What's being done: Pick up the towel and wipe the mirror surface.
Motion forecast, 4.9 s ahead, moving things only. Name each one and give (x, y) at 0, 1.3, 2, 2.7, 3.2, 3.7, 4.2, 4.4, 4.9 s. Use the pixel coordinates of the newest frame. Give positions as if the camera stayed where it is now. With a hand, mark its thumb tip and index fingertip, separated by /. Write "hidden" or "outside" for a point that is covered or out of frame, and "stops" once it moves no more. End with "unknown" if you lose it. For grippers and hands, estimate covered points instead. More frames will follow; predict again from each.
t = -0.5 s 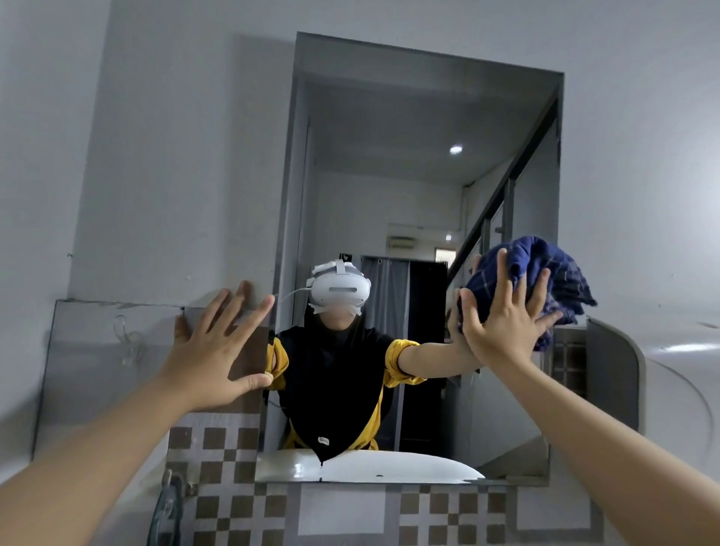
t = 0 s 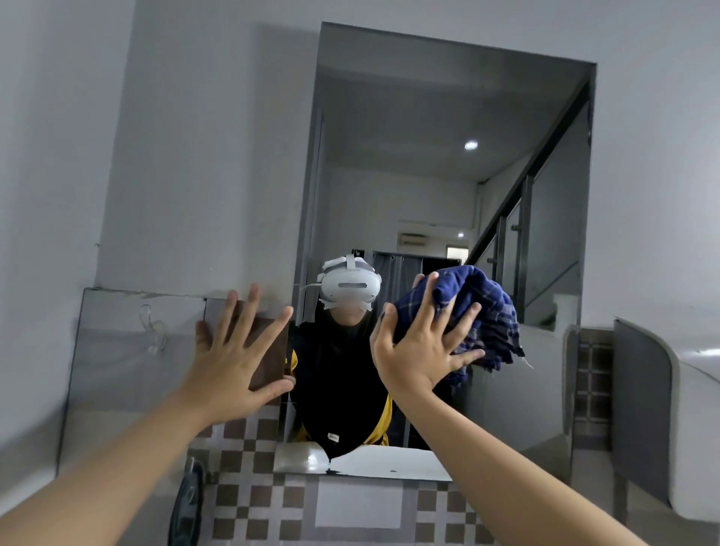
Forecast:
blue plaid towel: (461, 317) (451, 288) (508, 356) (390, 339) (322, 328) (351, 329) (448, 360) (505, 372) (489, 439)
left hand: (297, 382)/(286, 306) (286, 425)/(282, 342) (288, 422)/(285, 344) (288, 456)/(280, 376) (284, 461)/(278, 377) (286, 459)/(277, 380) (282, 466)/(278, 382) (286, 464)/(279, 382) (288, 461)/(279, 381)
right hand: (389, 305)/(437, 273) (407, 341)/(405, 297) (438, 363)/(482, 323) (328, 378)/(338, 332) (298, 387)/(271, 342) (306, 399)/(318, 316) (386, 412)/(419, 343) (447, 411)/(492, 351) (427, 447)/(490, 414)

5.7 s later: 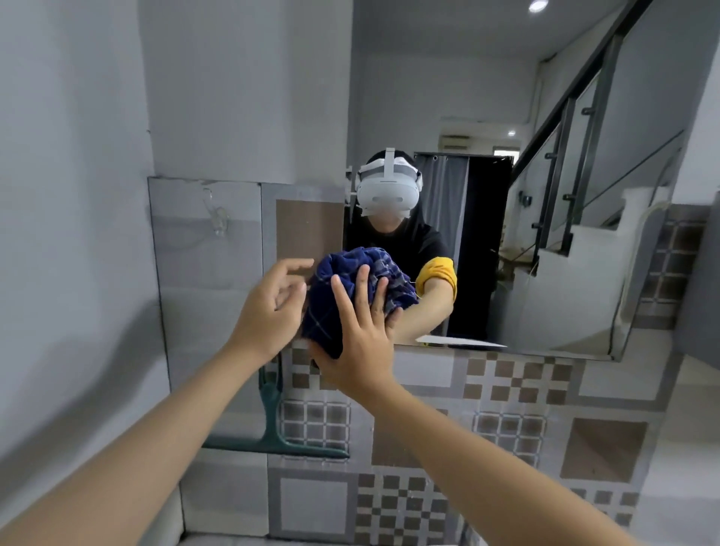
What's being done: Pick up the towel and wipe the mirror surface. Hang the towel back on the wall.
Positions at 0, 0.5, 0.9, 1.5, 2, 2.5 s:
blue plaid towel: (356, 293) (279, 323) (291, 330) (242, 338) (193, 265) (213, 241)
left hand: (304, 280)/(315, 261) (268, 289)/(266, 280) (279, 314)/(262, 272) (191, 281)/(226, 254) (149, 222)/(167, 195) (194, 211)/(174, 182)
right hand: (304, 337)/(337, 275) (301, 303)/(303, 256) (286, 275)/(301, 250) (287, 280)/(256, 276) (236, 222)/(206, 188) (218, 210)/(207, 172)

